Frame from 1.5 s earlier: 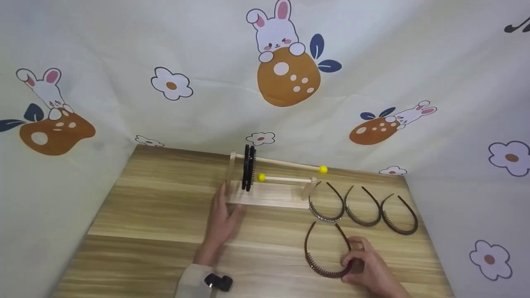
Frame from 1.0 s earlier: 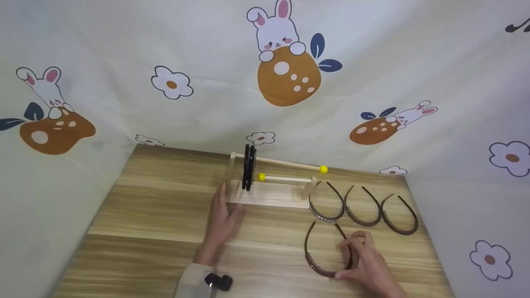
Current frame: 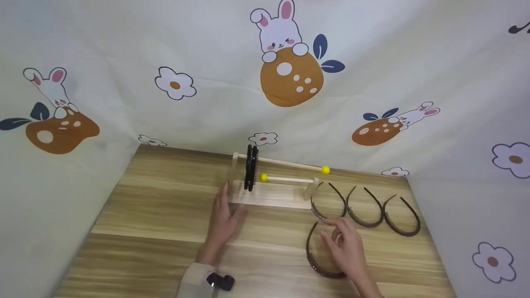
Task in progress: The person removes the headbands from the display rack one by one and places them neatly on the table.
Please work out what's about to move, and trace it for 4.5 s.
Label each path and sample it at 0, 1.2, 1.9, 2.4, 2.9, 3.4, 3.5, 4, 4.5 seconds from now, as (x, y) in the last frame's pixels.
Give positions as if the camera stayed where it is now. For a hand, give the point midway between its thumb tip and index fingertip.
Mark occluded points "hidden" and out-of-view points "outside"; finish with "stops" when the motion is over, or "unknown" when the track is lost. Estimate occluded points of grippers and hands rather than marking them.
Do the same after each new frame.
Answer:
right hand: (318, 229) (294, 195) (274, 185) (262, 181) (253, 177) stops

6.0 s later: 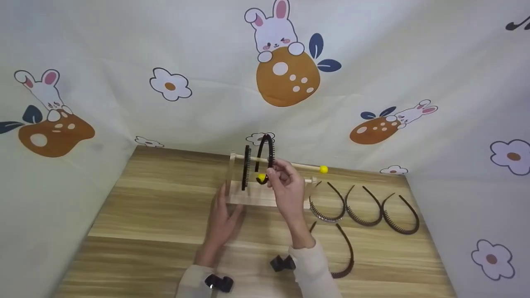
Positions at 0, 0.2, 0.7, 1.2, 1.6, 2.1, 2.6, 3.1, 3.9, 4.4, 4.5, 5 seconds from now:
black toothed headband: (266, 159) (270, 158) (278, 159) (291, 157) (300, 156) (311, 156) (321, 156) (330, 158) (339, 164) (347, 166) (349, 168) (356, 176)
right hand: (265, 168) (270, 167) (280, 167) (294, 166) (302, 165) (315, 165) (324, 166) (332, 168) (336, 175) (342, 180) (344, 181) (352, 190)

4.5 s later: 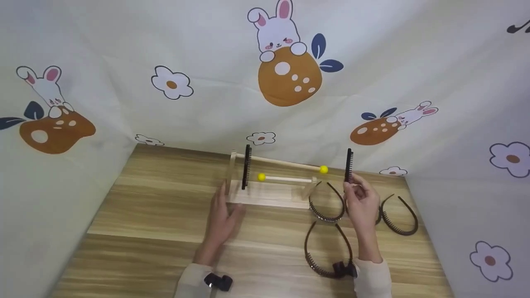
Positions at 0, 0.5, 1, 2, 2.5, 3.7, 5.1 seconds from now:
black toothed headband: (349, 168) (356, 176) (358, 185) (355, 208) (364, 218) (374, 251) (374, 256)
right hand: (343, 182) (351, 190) (360, 200) (362, 231) (367, 247) (382, 277) (381, 282)

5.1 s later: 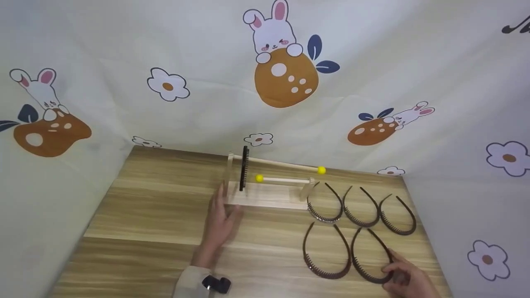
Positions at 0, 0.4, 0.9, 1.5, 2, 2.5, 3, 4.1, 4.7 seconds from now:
right hand: (379, 283) (378, 276) (366, 248) (334, 231) (313, 220) (292, 213) (273, 205) (241, 188) (236, 180)

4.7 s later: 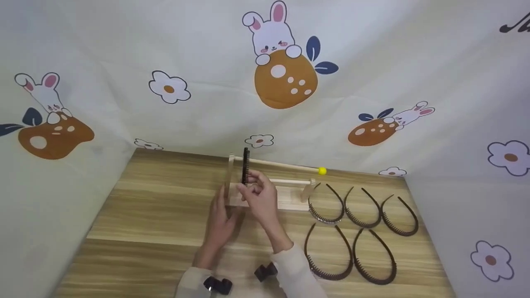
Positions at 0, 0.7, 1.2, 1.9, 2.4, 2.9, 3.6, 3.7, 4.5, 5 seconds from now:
dark toothed headband: (246, 168) (247, 168) (251, 164) (260, 161) (268, 162) (277, 162) (292, 162) (294, 162) (311, 161) (323, 161)
right hand: (237, 181) (240, 179) (245, 177) (254, 173) (263, 173) (275, 173) (291, 173) (293, 173) (310, 172) (321, 172)

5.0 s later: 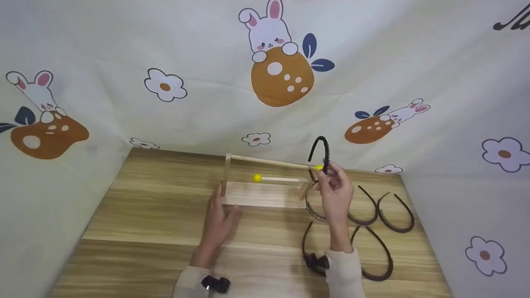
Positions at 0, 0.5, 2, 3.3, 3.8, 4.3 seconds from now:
dark toothed headband: (320, 159) (329, 160) (351, 179) (371, 212) (388, 229) (400, 243)
right hand: (318, 170) (328, 170) (351, 195) (376, 238) (392, 256) (406, 271)

